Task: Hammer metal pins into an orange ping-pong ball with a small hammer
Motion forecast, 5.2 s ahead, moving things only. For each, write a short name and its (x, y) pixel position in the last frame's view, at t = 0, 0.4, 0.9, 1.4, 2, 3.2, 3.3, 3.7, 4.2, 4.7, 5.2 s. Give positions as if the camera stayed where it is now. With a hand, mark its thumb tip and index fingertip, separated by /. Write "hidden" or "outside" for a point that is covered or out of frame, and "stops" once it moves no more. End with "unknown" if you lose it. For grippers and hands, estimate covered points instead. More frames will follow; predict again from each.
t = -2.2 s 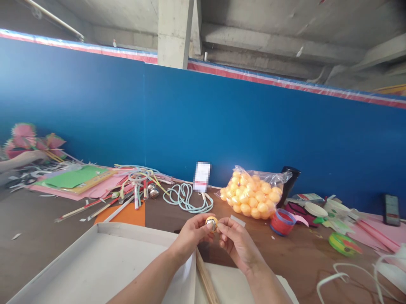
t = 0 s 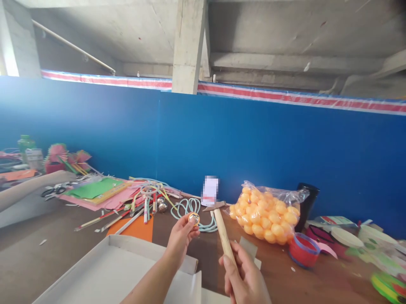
small wooden-handled hammer: (227, 249) (225, 254) (221, 256) (224, 253) (221, 255) (221, 257) (223, 255) (221, 258) (223, 256) (221, 257) (220, 259)
right hand: (225, 255)/(224, 243) (222, 266)/(225, 240) (221, 271)/(221, 238) (223, 266)/(224, 240) (224, 267)/(223, 241) (225, 266)/(222, 241) (225, 266)/(222, 241) (224, 265)/(221, 241) (225, 264)/(222, 241) (224, 266)/(221, 242) (223, 269)/(218, 244)

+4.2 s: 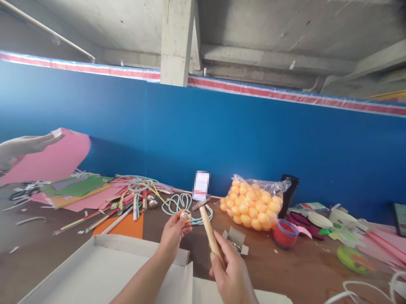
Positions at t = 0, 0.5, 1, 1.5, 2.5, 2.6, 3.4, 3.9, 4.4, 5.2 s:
orange ping-pong ball studded with pins: (185, 215) (184, 215) (184, 215) (181, 216) (184, 214) (183, 215) (184, 215) (185, 216) (191, 218) (193, 219)
small wooden-handled hammer: (214, 245) (212, 247) (212, 249) (209, 248) (209, 248) (210, 247) (206, 256) (200, 277) stops
right hand: (216, 253)/(213, 231) (215, 254)/(212, 232) (214, 257)/(210, 235) (213, 254)/(210, 234) (213, 254)/(210, 233) (213, 253)/(211, 233) (212, 264)/(206, 247) (216, 256)/(211, 250) (231, 239)/(230, 244) (234, 238)/(232, 237)

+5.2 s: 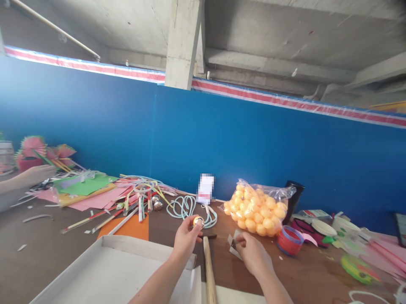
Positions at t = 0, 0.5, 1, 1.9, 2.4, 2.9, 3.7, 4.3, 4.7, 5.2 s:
orange ping-pong ball studded with pins: (199, 223) (209, 231) (213, 232) (215, 234) (216, 236) (217, 237) stops
small metal pin: hidden (232, 234) (230, 232) (225, 236) (222, 235) (221, 237) (223, 238) (223, 239) (222, 239) hidden
left hand: (201, 221)/(200, 217) (210, 228)/(211, 224) (213, 231)/(216, 225) (214, 235)/(217, 226) (216, 235)/(218, 226) (218, 237)/(220, 229) (218, 238)/(221, 231) stops
right hand: (239, 243)/(237, 242) (233, 232)/(232, 235) (232, 231)/(231, 232) (231, 232)/(227, 233) (226, 235)/(222, 234) (226, 236)/(224, 238) (226, 236)/(226, 240) stops

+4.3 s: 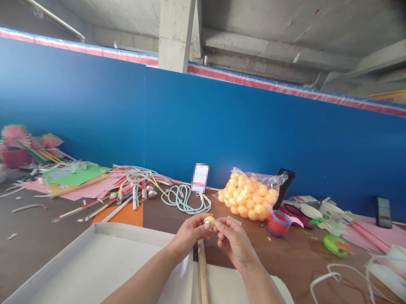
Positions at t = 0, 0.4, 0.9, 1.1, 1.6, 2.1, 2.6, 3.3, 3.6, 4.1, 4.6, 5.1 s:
orange ping-pong ball studded with pins: (209, 223) (209, 224) (209, 224) (209, 221) (202, 214) (188, 205) (185, 204) (187, 204) (188, 205) (188, 205) (189, 208) (189, 209)
small wooden-handled hammer: (203, 267) (203, 267) (203, 267) (203, 267) (202, 258) (217, 238) (208, 233) (211, 231) (211, 234) (211, 234) (216, 232) (214, 232)
left hand: (210, 224)/(214, 217) (210, 225)/(214, 217) (210, 225)/(214, 216) (208, 221)/(213, 213) (200, 213)/(205, 208) (188, 203)/(189, 201) (187, 203)/(188, 201) (189, 204)/(189, 200) (190, 205)/(190, 200) (190, 205)/(190, 200) (189, 205)/(191, 202) (190, 205)/(192, 204)
right hand: (217, 221)/(216, 225) (216, 222)/(217, 226) (215, 221)/(218, 226) (219, 218)/(218, 224) (202, 259)/(203, 251) (212, 231)/(210, 224) (207, 236)/(207, 221) (210, 237)/(209, 218) (211, 238)/(209, 218) (211, 240)/(207, 219) (214, 237)/(212, 218) (213, 238)/(210, 218)

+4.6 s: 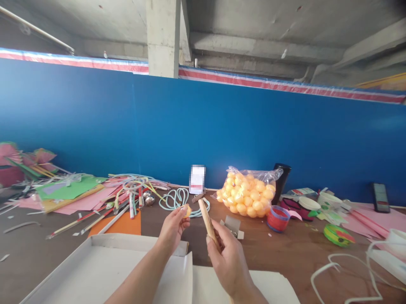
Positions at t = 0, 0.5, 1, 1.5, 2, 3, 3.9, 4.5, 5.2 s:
orange ping-pong ball studded with pins: (187, 211) (187, 213) (185, 210) (187, 211) (185, 212) (186, 212) (188, 214) (190, 215) (195, 222)
small wooden-handled hammer: (211, 234) (209, 234) (208, 234) (209, 234) (207, 237) (209, 233) (210, 233) (208, 235) (208, 242)
left hand: (186, 208)/(188, 206) (187, 209)/(189, 207) (188, 210)/(188, 205) (192, 212)/(188, 205) (191, 213)/(187, 205) (191, 213)/(188, 206) (193, 214)/(190, 208) (195, 216)/(192, 211) (198, 226)/(198, 224)
right hand: (211, 239)/(209, 219) (211, 240)/(207, 220) (210, 241)/(206, 220) (211, 240)/(207, 220) (210, 242)/(204, 224) (211, 241)/(206, 221) (212, 240)/(207, 221) (210, 241)/(206, 222) (209, 249)/(204, 229)

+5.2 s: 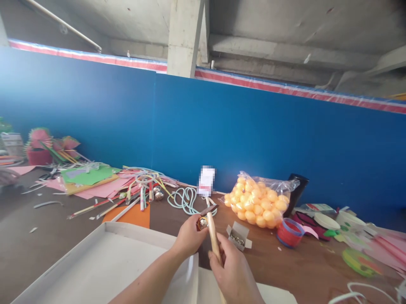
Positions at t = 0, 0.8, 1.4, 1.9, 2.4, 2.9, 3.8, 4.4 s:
orange ping-pong ball studded with pins: (202, 223) (196, 215) (193, 211) (193, 211) (193, 212) (192, 211) (194, 212) (196, 214)
small wooden-handled hammer: (216, 246) (219, 240) (216, 243) (214, 243) (214, 245) (217, 250) (209, 265) (209, 265)
left hand: (206, 228)/(205, 226) (203, 218)/(200, 209) (200, 214)/(197, 206) (200, 214)/(197, 206) (200, 214)/(196, 207) (198, 213)/(193, 206) (200, 214)/(196, 207) (201, 215)/(197, 208)
right hand: (216, 253)/(212, 232) (217, 244)/(220, 226) (217, 250)/(215, 226) (215, 252)/(213, 228) (215, 252)/(212, 228) (216, 252)/(212, 237) (236, 235)/(235, 239) (239, 231)/(236, 234)

